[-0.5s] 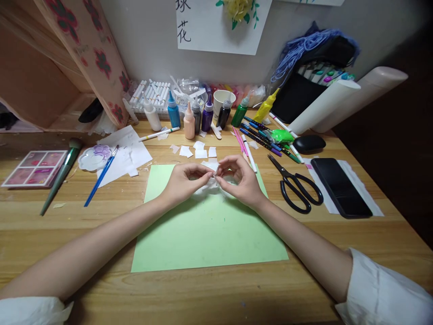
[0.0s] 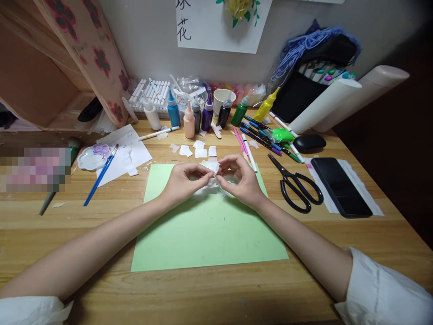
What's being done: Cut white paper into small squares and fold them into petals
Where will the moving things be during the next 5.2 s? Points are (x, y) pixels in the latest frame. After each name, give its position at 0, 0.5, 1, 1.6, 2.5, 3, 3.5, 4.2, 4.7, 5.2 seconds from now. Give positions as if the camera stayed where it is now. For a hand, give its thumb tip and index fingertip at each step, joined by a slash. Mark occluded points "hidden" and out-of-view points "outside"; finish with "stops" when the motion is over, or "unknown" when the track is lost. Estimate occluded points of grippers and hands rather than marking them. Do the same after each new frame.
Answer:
small white tissue paper square: (215, 174) (212, 174) (211, 170) (210, 165) (217, 162) (214, 169) (214, 171) (214, 174) (214, 175) (209, 174)
left hand: (215, 176)/(214, 176) (212, 174)/(211, 176) (209, 168)/(207, 168) (203, 167)/(210, 162) (210, 178)/(219, 165) (211, 175)/(213, 169) (211, 174)/(211, 175) (212, 175)/(212, 177) (211, 176)/(210, 179) (205, 170)/(204, 174)
right hand: (216, 179)/(220, 164) (215, 176)/(215, 158) (217, 172)/(217, 175) (220, 169)/(213, 169) (222, 167)/(224, 165) (217, 175)/(219, 169) (218, 173)/(217, 173) (217, 175)/(217, 177) (217, 177)/(215, 172) (215, 180)/(214, 180)

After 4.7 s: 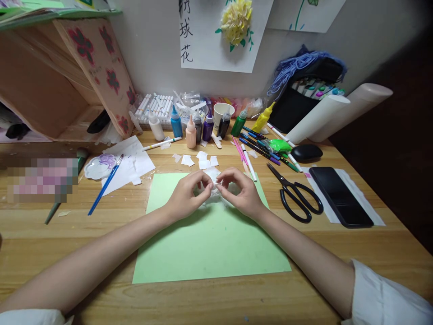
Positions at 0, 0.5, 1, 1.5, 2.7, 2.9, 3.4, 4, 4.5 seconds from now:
small white tissue paper square: (204, 164) (204, 164) (204, 164) (204, 164) (204, 164) (204, 164) (203, 166) (216, 182) (216, 178)
left hand: (212, 185)/(212, 189) (207, 180)/(206, 184) (200, 176)/(199, 180) (198, 177)/(197, 181) (190, 179)/(195, 173) (188, 178)/(192, 170) (191, 179)/(196, 176) (215, 186)/(211, 188) (212, 182)/(213, 185)
right hand: (218, 187)/(216, 182) (217, 189)/(215, 189) (217, 189)/(217, 190) (231, 171)/(233, 171) (191, 82)/(187, 87) (195, 139)/(194, 138) (208, 162)/(207, 167) (222, 183)/(221, 185) (222, 182)/(219, 178)

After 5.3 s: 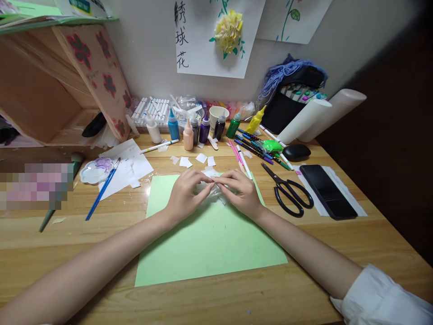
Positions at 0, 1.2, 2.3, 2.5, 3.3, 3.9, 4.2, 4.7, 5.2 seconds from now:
left hand: (213, 185)/(212, 184) (209, 186)/(208, 189) stops
right hand: (220, 184)/(210, 178) (217, 187)/(215, 185) (218, 188)/(216, 188) (218, 188)/(217, 188) (219, 186)/(219, 187) (220, 186)/(220, 186) (216, 190)/(219, 187) (217, 191)/(220, 190) (218, 190)/(219, 191)

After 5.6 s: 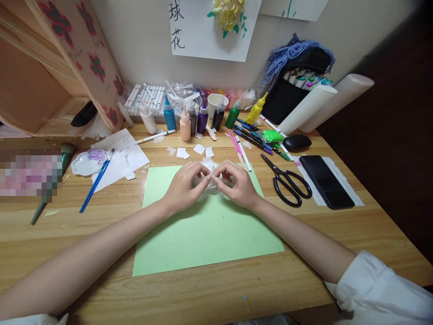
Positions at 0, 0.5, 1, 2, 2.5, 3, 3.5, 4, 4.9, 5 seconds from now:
left hand: (213, 176)/(211, 180) (205, 173)/(204, 178) (197, 168)/(195, 175) (210, 173)/(209, 176) (206, 174)/(203, 177) (207, 177)/(204, 180) (209, 177)/(208, 179) (208, 176)/(211, 177) (202, 176)/(201, 181) (202, 177)/(200, 181)
right hand: (215, 180)/(216, 181) (222, 171)/(224, 172) (223, 171)/(225, 169) (216, 178)/(207, 168) (215, 182)/(203, 171) (217, 175)/(212, 174) (216, 177)/(213, 177) (216, 177)/(215, 178) (224, 171)/(226, 173) (224, 170)/(227, 173)

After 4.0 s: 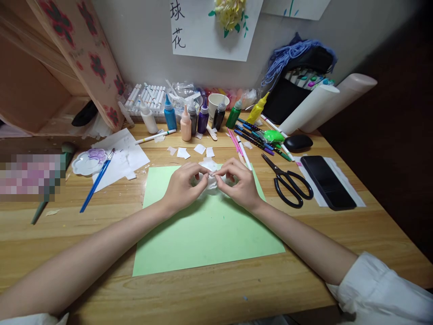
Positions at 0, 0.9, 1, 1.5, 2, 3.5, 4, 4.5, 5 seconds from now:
small white tissue paper square: (211, 175) (215, 176) (215, 176) (208, 173) (199, 168) (210, 176) (212, 177) stops
left hand: (208, 176)/(212, 177) (203, 176)/(202, 181) (202, 177)/(201, 181) (200, 177)/(200, 181) (197, 167)/(197, 173) (207, 176)/(206, 178) (208, 178)/(208, 181) stops
right hand: (217, 177)/(215, 178) (225, 171)/(227, 173) (225, 170)/(227, 173) (228, 168)/(230, 171) (227, 168)/(223, 159) (216, 178)/(207, 173) (216, 178)/(210, 175) (216, 178)/(214, 177) (217, 179)/(216, 179)

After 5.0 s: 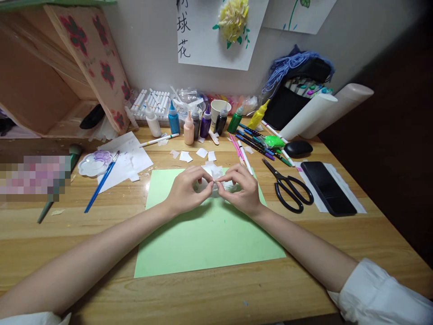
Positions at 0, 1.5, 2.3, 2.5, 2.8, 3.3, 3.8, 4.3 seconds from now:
left hand: (211, 184)/(211, 186) (208, 179)/(205, 184) (213, 181)/(205, 194) (212, 180)/(204, 195) (209, 180)/(201, 196) (197, 170)/(195, 173) (186, 161)/(185, 164) (189, 161)/(186, 160)
right hand: (219, 182)/(218, 183) (213, 183)/(217, 186) (222, 175)/(226, 188) (223, 175)/(229, 188) (225, 175)/(231, 188) (217, 178)/(228, 187) (231, 171)/(228, 185) (236, 167)/(235, 164)

